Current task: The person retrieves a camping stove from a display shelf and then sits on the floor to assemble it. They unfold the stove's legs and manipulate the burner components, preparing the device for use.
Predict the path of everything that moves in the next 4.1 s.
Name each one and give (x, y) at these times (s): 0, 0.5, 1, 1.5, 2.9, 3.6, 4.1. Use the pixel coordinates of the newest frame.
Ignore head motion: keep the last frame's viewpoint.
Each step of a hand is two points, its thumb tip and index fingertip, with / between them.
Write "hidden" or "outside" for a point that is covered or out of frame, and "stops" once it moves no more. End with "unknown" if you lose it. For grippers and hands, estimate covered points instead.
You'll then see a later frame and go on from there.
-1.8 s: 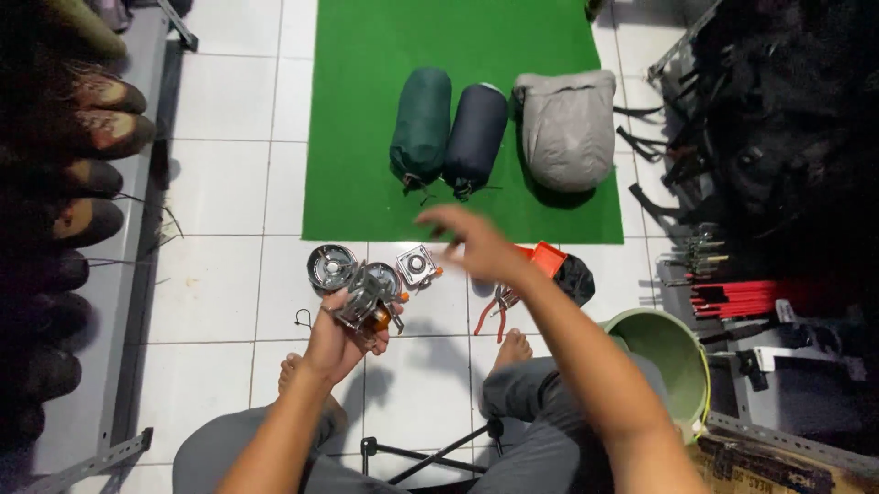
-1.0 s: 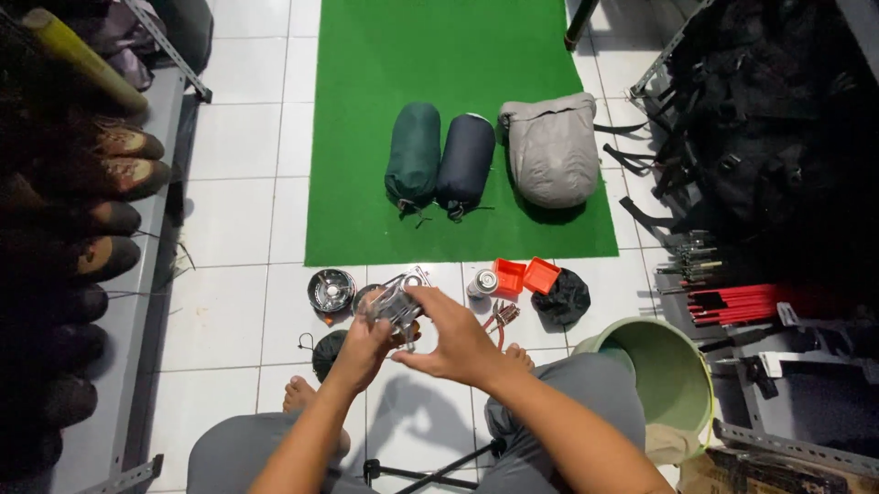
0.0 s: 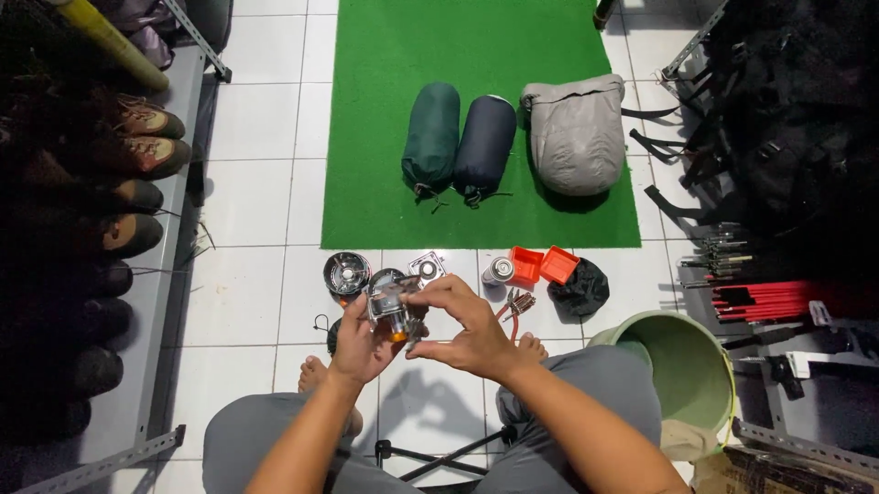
silver folding camping stove with orange base: (393, 307) (398, 316) (376, 313) (394, 309) (391, 305) (357, 297) (368, 289)
left hand: (364, 294)/(403, 286) (378, 296)/(422, 283) (339, 295)/(409, 286) (350, 290)/(415, 290) (378, 282)/(398, 274) (333, 276)/(357, 262) (351, 272)/(361, 255)
right hand: (404, 351)/(410, 297) (418, 326)/(414, 306) (416, 321)/(418, 292) (400, 362)/(417, 279) (399, 345)/(388, 274) (366, 323)/(360, 262) (392, 306)/(389, 293)

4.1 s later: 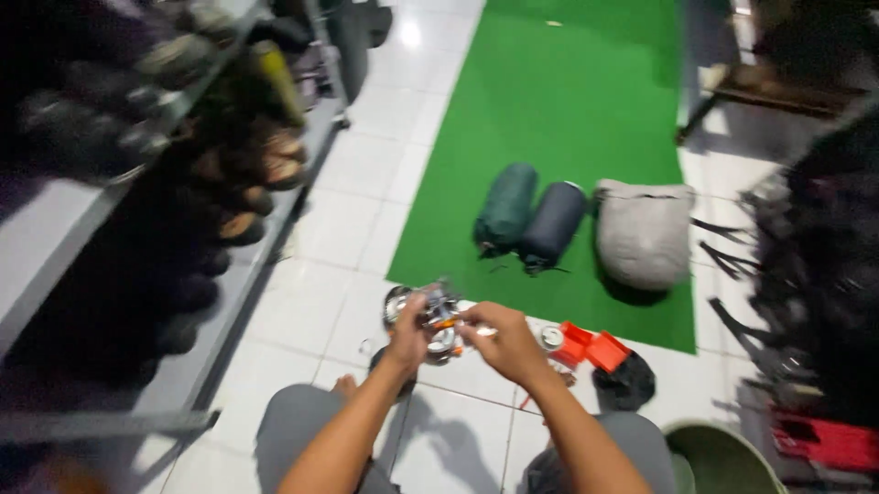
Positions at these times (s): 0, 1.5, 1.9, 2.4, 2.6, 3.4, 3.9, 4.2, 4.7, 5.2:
silver folding camping stove with orange base: (438, 313) (447, 328) (450, 336) (439, 325) (449, 332) (446, 343) (449, 343) (450, 351) (459, 348) (446, 340)
left hand: (424, 297)/(434, 285) (424, 304)/(453, 301) (438, 308)/(464, 326) (415, 294)/(455, 298) (399, 294)/(459, 301) (420, 319)/(453, 319) (428, 305)/(445, 330) (424, 320)/(456, 339) (442, 316)/(471, 328) (420, 319)/(457, 299)
right hand: (460, 330)/(460, 318) (437, 352)/(459, 306) (459, 347)/(468, 322) (453, 357)/(460, 300) (448, 371)/(458, 315) (429, 380)/(452, 312) (445, 379)/(456, 305) (465, 377)/(460, 316) (464, 370)/(465, 311) (459, 394)/(463, 305)

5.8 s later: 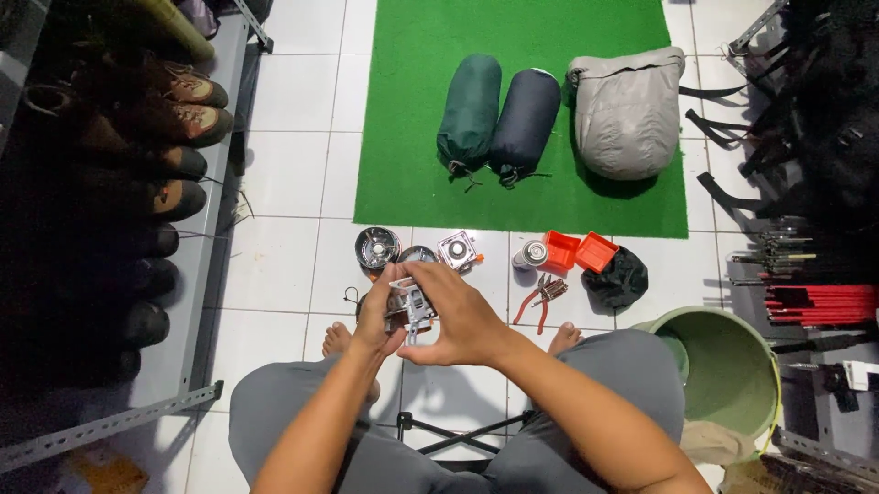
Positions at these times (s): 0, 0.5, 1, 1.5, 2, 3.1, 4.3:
silver folding camping stove with orange base: (408, 309) (414, 323) (399, 314) (397, 310) (404, 308) (390, 280) (398, 319)
left hand: (386, 268)/(416, 266) (417, 278)/(443, 279) (344, 274)/(422, 255) (371, 277)/(416, 275) (390, 266)/(415, 286) (362, 272)/(396, 255) (366, 281)/(410, 293)
right hand: (399, 354)/(405, 269) (431, 350)/(413, 292) (415, 340)/(409, 287) (415, 337)/(414, 292) (416, 308)/(435, 303) (420, 318)/(437, 284) (417, 321)/(430, 313)

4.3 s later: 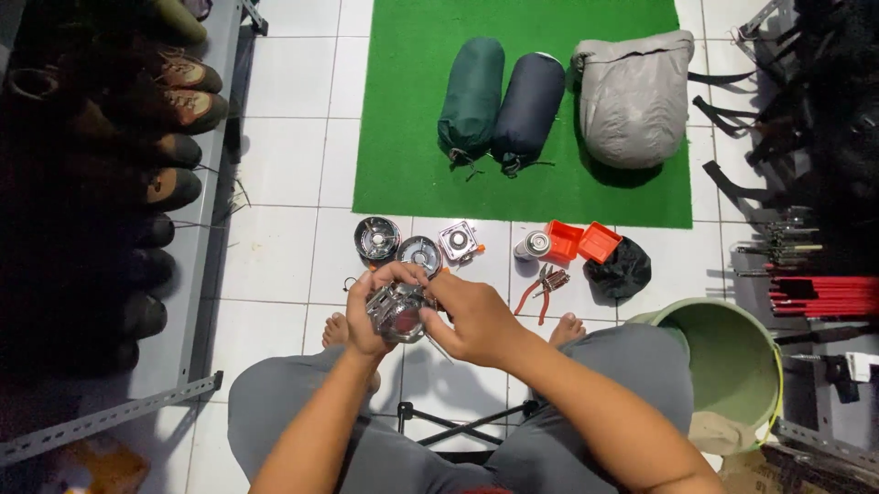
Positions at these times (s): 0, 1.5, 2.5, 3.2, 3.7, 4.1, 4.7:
silver folding camping stove with orange base: (400, 312) (407, 265) (401, 286) (401, 305) (422, 315) (421, 305) (400, 283)
left hand: (367, 273)/(412, 285) (369, 261)/(401, 237) (366, 281)/(407, 278) (384, 253)/(431, 286) (397, 274)/(458, 346) (387, 274)/(453, 346) (367, 281)/(404, 268)
right hand: (420, 314)/(433, 306) (422, 295)/(431, 309) (422, 303)/(434, 302) (439, 313)/(451, 312) (459, 264)/(472, 293) (463, 253)/(475, 288) (458, 254)/(443, 266)

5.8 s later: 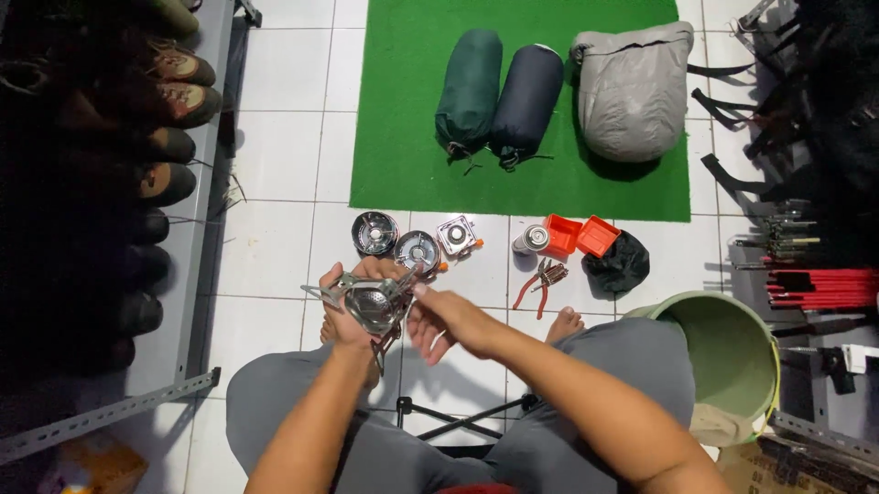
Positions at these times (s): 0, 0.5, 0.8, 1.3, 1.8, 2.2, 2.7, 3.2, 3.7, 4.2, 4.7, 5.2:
silver folding camping stove with orange base: (372, 306) (376, 312) (381, 307) (387, 310) (388, 318) (388, 318) (389, 319) (396, 319) (412, 319) (407, 284) (398, 288) (394, 301)
left hand: (334, 265)/(373, 280) (350, 266)/(375, 294) (354, 263)/(382, 290) (356, 262)/(389, 292) (358, 264)/(390, 300) (357, 265)/(391, 300) (358, 266)/(392, 301) (359, 265)/(398, 298) (356, 267)/(411, 282) (387, 274)/(396, 233) (385, 266)/(421, 241) (375, 273)/(418, 251)
right hand: (412, 288)/(409, 333) (414, 295)/(411, 341) (415, 293)/(420, 333) (420, 306)/(428, 333) (426, 314)/(430, 338) (431, 312)/(428, 340) (429, 315)/(430, 340) (432, 308)/(427, 339) (441, 299)/(431, 334) (445, 288)/(434, 322) (423, 317)/(405, 350) (406, 339)/(397, 357)

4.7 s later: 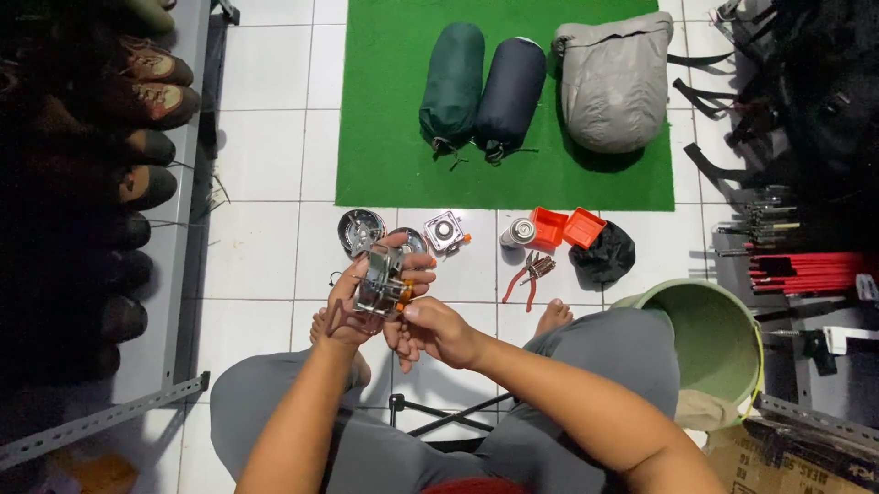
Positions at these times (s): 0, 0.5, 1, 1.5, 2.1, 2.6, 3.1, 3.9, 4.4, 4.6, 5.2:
silver folding camping stove with orange base: (380, 281) (377, 295) (366, 332) (361, 318) (369, 291) (387, 267) (404, 279) (424, 322) (429, 334) stops
left hand: (367, 260)/(403, 233) (357, 267)/(400, 244) (356, 296)/(411, 279) (347, 286)/(397, 263) (359, 257)/(395, 234) (344, 266)/(373, 248) (339, 252)/(361, 259) (371, 270)/(392, 290) (365, 283)/(393, 307) stops
right hand: (406, 309)/(390, 343) (390, 331)/(381, 350) (372, 368)/(377, 375) (378, 336)/(388, 372) (389, 315)/(378, 335) (410, 302)/(397, 313) (398, 323)/(385, 284) (414, 341)/(414, 311) (413, 347)/(425, 328) (411, 342)/(430, 328) (413, 336)/(434, 326)

